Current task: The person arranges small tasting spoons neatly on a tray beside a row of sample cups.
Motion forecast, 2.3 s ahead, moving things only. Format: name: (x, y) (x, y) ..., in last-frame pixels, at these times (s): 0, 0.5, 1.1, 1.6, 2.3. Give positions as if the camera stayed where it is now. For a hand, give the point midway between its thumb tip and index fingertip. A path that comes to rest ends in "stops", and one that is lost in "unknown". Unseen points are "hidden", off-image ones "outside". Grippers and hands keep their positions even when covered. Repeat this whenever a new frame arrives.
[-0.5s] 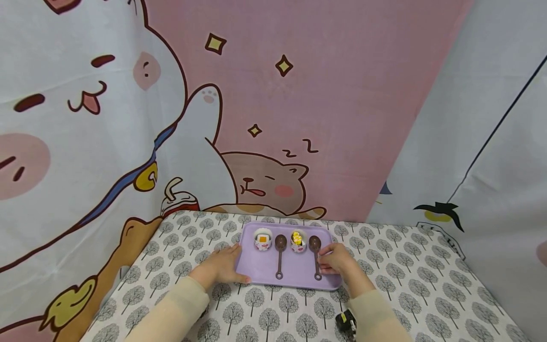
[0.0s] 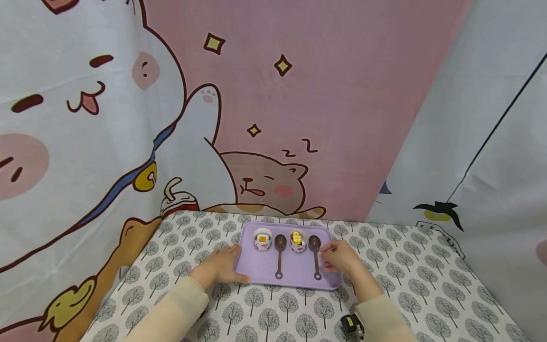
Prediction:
right hand: (327, 257) (331, 255) (345, 251) (360, 243) (383, 234)

